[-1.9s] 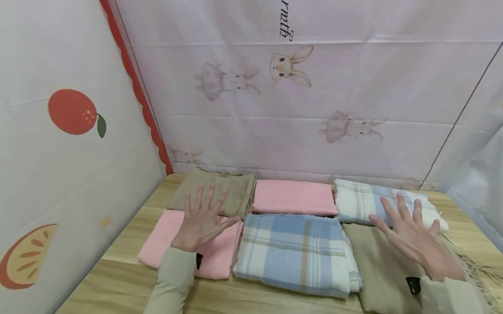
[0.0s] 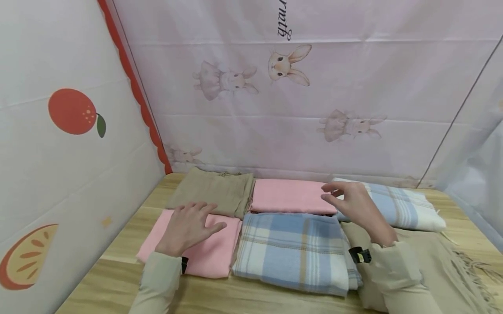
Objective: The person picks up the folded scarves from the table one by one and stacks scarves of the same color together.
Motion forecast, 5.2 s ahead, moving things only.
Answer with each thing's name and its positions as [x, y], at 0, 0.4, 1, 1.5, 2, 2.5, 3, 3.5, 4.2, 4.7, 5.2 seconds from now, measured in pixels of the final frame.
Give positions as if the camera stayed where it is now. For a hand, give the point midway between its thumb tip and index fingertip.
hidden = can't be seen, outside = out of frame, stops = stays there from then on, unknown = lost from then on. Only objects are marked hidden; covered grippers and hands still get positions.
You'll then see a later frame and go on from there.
left hand: [217, 214] [214, 215] [208, 219] [205, 219] [201, 218] [198, 217] [194, 217] [192, 218] [186, 222] [182, 226] [180, 228]
right hand: [317, 193] [303, 195] [286, 201] [273, 204] [264, 207] [251, 211] [241, 215] [232, 220] [222, 224] [217, 231] [215, 251]

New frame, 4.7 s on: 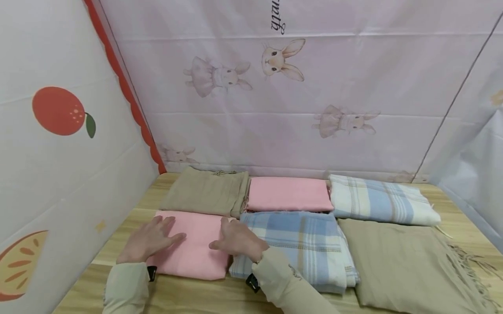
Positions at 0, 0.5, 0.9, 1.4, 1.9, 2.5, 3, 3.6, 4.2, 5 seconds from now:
folded pink scarf: [189, 244] [189, 244] [188, 244] [185, 244] [183, 244] [179, 243] stops
left hand: [177, 227] [175, 230] [175, 231] [171, 231] [170, 229] [192, 214] [206, 210] [221, 205] [234, 201] [243, 195]
right hand: [213, 232] [210, 253] [212, 253] [208, 250] [205, 253] [233, 216] [254, 202] [276, 197] [293, 193] [306, 190]

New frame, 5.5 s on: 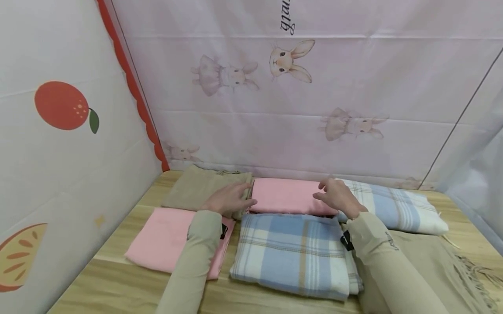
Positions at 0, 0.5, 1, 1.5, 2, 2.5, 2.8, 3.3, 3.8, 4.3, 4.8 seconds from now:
left hand: [251, 193] [257, 189] [256, 188] [260, 186] [262, 186] [259, 185] [259, 186] [260, 188] [261, 188] stops

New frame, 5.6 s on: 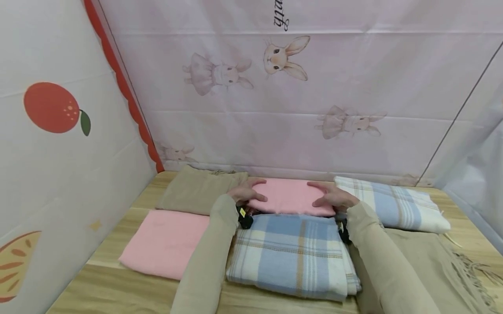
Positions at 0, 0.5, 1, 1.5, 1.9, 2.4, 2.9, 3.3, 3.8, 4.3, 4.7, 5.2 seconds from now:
folded pink fringed scarf: [289, 196] [289, 196] [290, 194] [291, 189] [289, 184] [287, 179] [286, 177] [283, 177] [279, 177] [277, 178] [274, 179] [269, 182]
left hand: [263, 190] [263, 192] [263, 187] [264, 181] [263, 175] [260, 170] [257, 168] [253, 168] [247, 168] [243, 168] [240, 168] [235, 171]
right hand: [306, 193] [304, 195] [307, 191] [309, 187] [307, 181] [306, 176] [304, 173] [303, 173] [301, 174] [298, 174] [296, 175] [291, 177]

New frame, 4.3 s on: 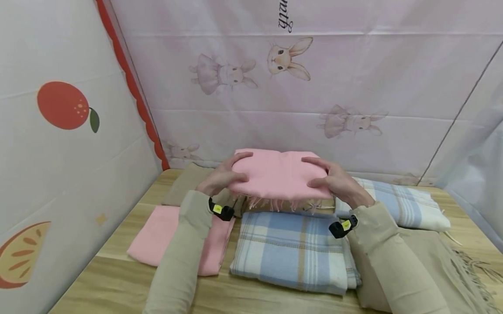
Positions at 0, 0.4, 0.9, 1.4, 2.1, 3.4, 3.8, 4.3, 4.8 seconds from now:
folded pink fringed scarf: [280, 174] [277, 175] [272, 178] [266, 182] [255, 186] [240, 190] [234, 194] [223, 198] [215, 200]
left hand: [248, 165] [245, 165] [239, 168] [234, 171] [223, 175] [207, 181] [200, 184] [190, 186] [181, 188]
right hand: [301, 171] [298, 172] [294, 174] [288, 178] [279, 181] [265, 186] [258, 191] [250, 194] [242, 196]

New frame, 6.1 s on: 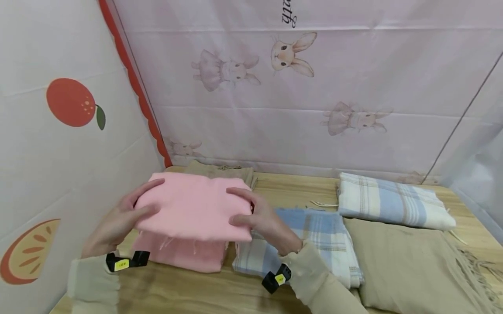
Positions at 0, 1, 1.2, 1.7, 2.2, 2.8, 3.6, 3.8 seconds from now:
folded pink fringed scarf: [196, 207] [180, 219] [176, 220] [176, 222] [181, 227] [182, 232] stops
left hand: [160, 190] [146, 197] [142, 198] [144, 202] [152, 207] [152, 217] [153, 221] [153, 222]
right hand: [223, 203] [209, 220] [207, 220] [207, 222] [210, 228] [214, 232] [213, 239] [215, 243]

